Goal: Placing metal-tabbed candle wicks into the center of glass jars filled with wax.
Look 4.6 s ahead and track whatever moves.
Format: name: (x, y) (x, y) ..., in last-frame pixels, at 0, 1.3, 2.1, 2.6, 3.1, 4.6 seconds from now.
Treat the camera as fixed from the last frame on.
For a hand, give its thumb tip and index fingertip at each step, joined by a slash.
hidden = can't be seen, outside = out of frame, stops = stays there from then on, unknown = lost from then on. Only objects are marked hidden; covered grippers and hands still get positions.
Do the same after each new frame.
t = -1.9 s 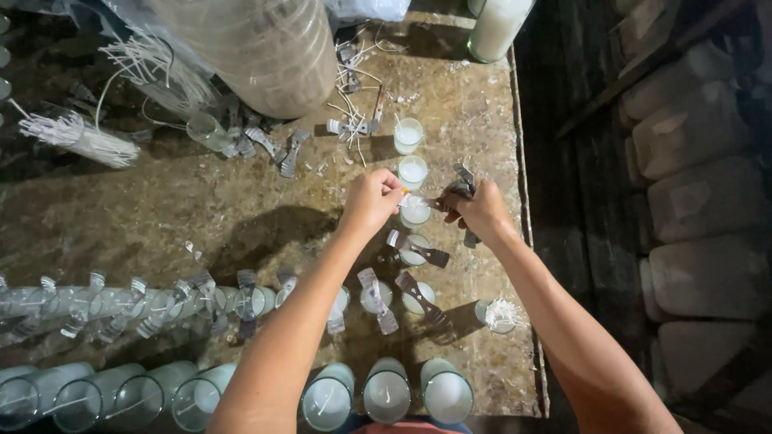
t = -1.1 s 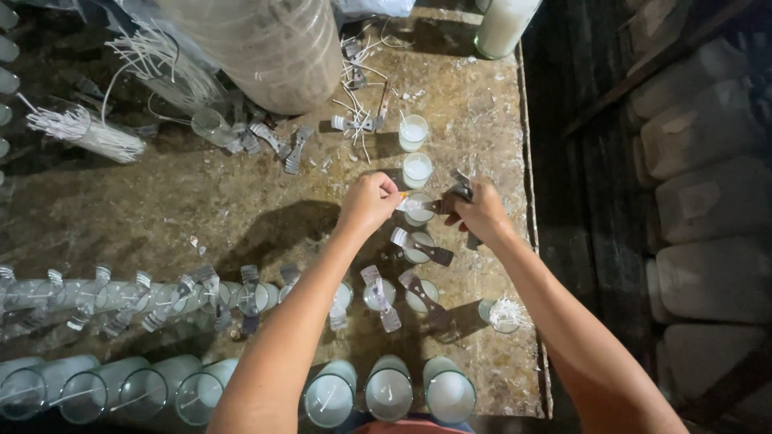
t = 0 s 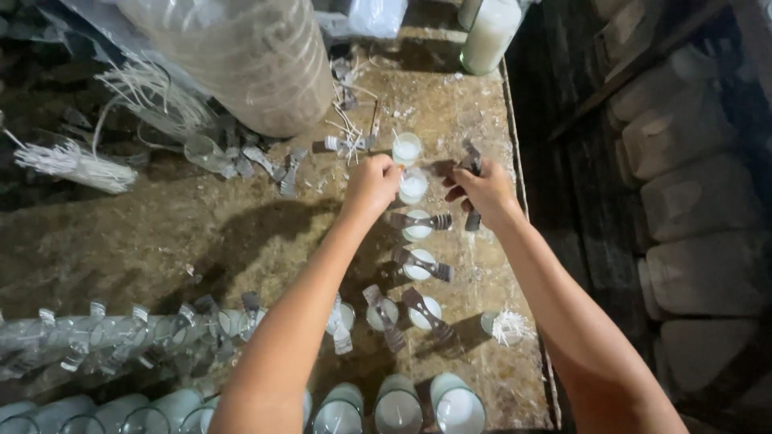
bunch of metal wick holders: (472, 181) (477, 167) (468, 160) (494, 177) (498, 184) (527, 215)
bow-shaped metal wick holder: hidden hidden (392, 125) (395, 130) (390, 131) (405, 147)
left hand: (398, 171)/(400, 182) (453, 198)/(437, 215) (367, 140)/(374, 141) (374, 144)/(377, 145) (373, 148)/(374, 148) (267, 162)/(260, 179)
right hand: (453, 172)/(452, 173) (471, 136)/(468, 141) (447, 145)/(446, 146) (477, 162)/(474, 163) (479, 171)/(477, 170) (519, 195)/(509, 193)

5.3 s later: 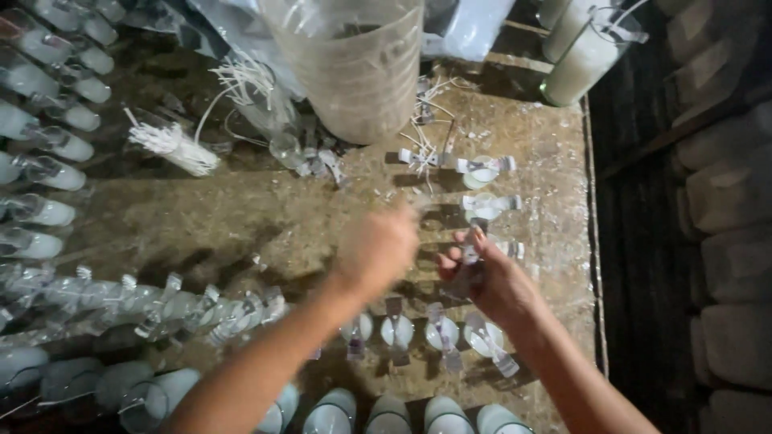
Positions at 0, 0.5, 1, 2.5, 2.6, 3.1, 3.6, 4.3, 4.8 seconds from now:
bunch of metal wick holders: (466, 265) (483, 291) (465, 279) (446, 289) (456, 303) (487, 323) (470, 329) (448, 326) (471, 294)
bow-shaped metal wick holder: (333, 169) (333, 169) (333, 169) (333, 169) (333, 169) (340, 171) (334, 176) (387, 252) (404, 250)
left hand: (396, 228)/(395, 225) (389, 165)/(407, 148) (406, 193)/(413, 187) (424, 301)/(419, 305) (363, 205)/(356, 208) (342, 170)/(317, 157) (338, 176)/(324, 173) (400, 283)/(404, 279) unknown
right hand: (468, 234)/(453, 232) (471, 260)/(454, 258) (457, 258)/(450, 255) (432, 274)/(420, 269) (444, 281)/(433, 276) (478, 295)/(465, 291) (460, 299)/(448, 295) (437, 282)/(421, 289) (458, 294)/(452, 311)

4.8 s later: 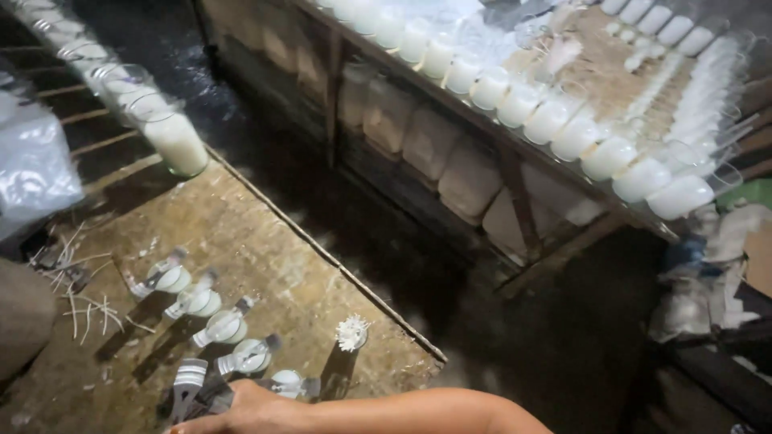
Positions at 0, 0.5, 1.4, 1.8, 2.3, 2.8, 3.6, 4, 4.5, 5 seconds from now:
bunch of metal wick holders: (205, 398) (293, 419) (549, 296) (609, 220) (715, 125) (607, 52) (559, 62) (557, 63) (548, 68) (579, 41)
bow-shaped metal wick holder: (186, 395) (320, 360) (577, 271) (609, 196) hidden hidden hidden hidden hidden hidden
bow-shaped metal wick holder: hidden hidden hidden hidden (610, 90) (586, 34) (533, 61) (533, 64) (523, 74) (542, 53)
right hand: (179, 419)/(211, 425) (288, 392)/(296, 393) (536, 284)/(523, 274) (599, 203)/(576, 198) (701, 103)/(702, 115) (592, 36)/(590, 47) (548, 58)/(550, 60) (546, 60)/(548, 62) (539, 73)/(550, 66) (569, 31)/(564, 36)

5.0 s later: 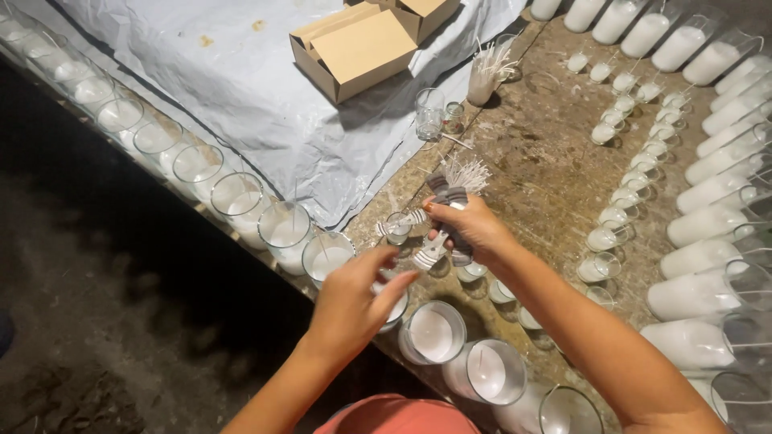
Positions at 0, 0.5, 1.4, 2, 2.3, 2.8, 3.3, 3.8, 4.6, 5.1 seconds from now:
bunch of metal wick holders: (449, 219) (482, 218) (474, 220) (471, 230) (470, 233) (487, 221) (478, 235) (507, 232) stops
bow-shaped metal wick holder: hidden (428, 223) (441, 238) stops
bow-shaped metal wick holder: hidden hidden (313, 260) (252, 324) (259, 331) (339, 290) (422, 263) (474, 258) (471, 261) (470, 264)
left hand: (415, 277)/(400, 256) (415, 240)/(415, 244) (295, 274)/(308, 279) (238, 342)/(248, 338) (245, 348)/(253, 346) (325, 300)/(337, 299) (412, 279)/(418, 273) (330, 331)/(337, 308) (304, 346)/(313, 329) (307, 350)/(316, 330)
right hand: (426, 209)/(426, 205) (452, 222)/(459, 219) (457, 230)/(457, 220) (451, 233)/(471, 210) (454, 235)/(473, 212) (468, 224)/(469, 215) (454, 247)/(457, 239) (488, 241)/(490, 239) (487, 242)/(488, 240) (488, 244)/(487, 231)

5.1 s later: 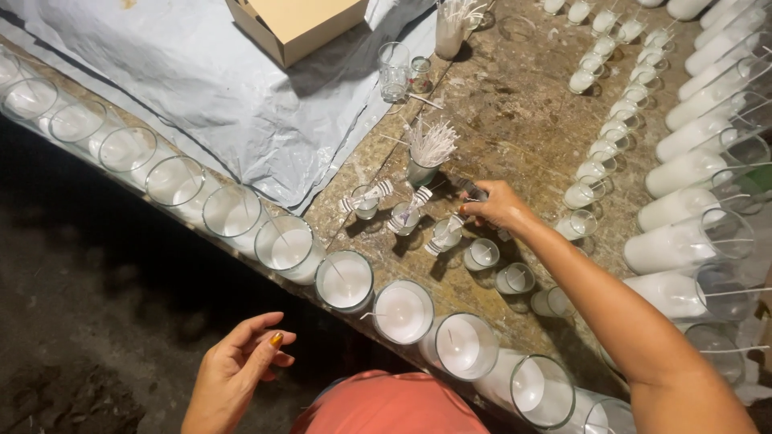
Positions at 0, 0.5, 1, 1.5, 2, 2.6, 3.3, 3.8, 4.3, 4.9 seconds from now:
bunch of metal wick holders: (476, 198) (453, 213) (439, 226) (334, 262) (297, 294) (300, 306) (382, 342) outside outside (624, 401)
bow-shaped metal wick holder: hidden hidden (504, 196) (503, 229) (493, 245) (490, 243) stops
left hand: (273, 340)/(283, 318) (463, 266)/(445, 240) (430, 253)/(440, 244) (334, 289)/(340, 281) (297, 319)/(306, 313) (299, 330)/(310, 320) (380, 368)/(389, 350) outside outside/(579, 411) (628, 421)/(594, 379)
right hand: (462, 210)/(462, 197) (437, 187)/(433, 184) (501, 182)/(478, 178) (510, 208)/(504, 220) (503, 229)/(502, 233) (499, 226)/(500, 230) (512, 228)/(507, 212) outside/(523, 394) outside/(630, 406) (644, 378)/(625, 355)

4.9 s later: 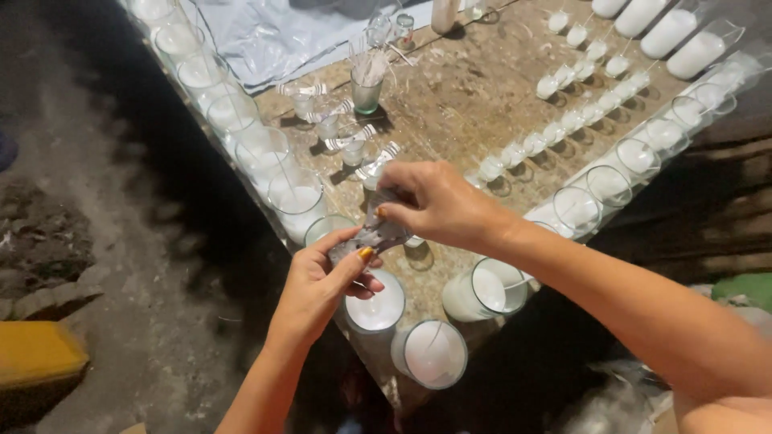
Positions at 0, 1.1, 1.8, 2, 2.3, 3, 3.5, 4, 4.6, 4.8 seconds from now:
bunch of metal wick holders: (368, 239) (391, 240) (373, 292) (377, 288) (393, 264) (405, 246) (366, 301) (374, 300) (417, 264) (438, 248)
bow-shaped metal wick holder: hidden (414, 167) (392, 186) (392, 192) stops
bow-shaped metal wick holder: hidden hidden hidden hidden hidden (410, 190) (419, 212) (419, 217) (435, 214) hidden
left hand: (364, 255)/(365, 231) (379, 247)/(380, 235) (363, 300)/(364, 286) (367, 297)/(368, 285) (383, 272)/(383, 262) (406, 259)/(393, 240) (366, 315)/(355, 300) (375, 314)/(364, 300) (414, 276)/(410, 260) (435, 259)/(426, 241)
right hand: (381, 211)/(379, 196) (431, 152)/(432, 152) (408, 177)/(406, 174) (406, 182)/(406, 179) (405, 175)/(406, 171) (437, 177)/(435, 171) (432, 193)/(435, 194) (430, 197)/(432, 199) (423, 193)/(417, 197) (450, 222)/(439, 218)

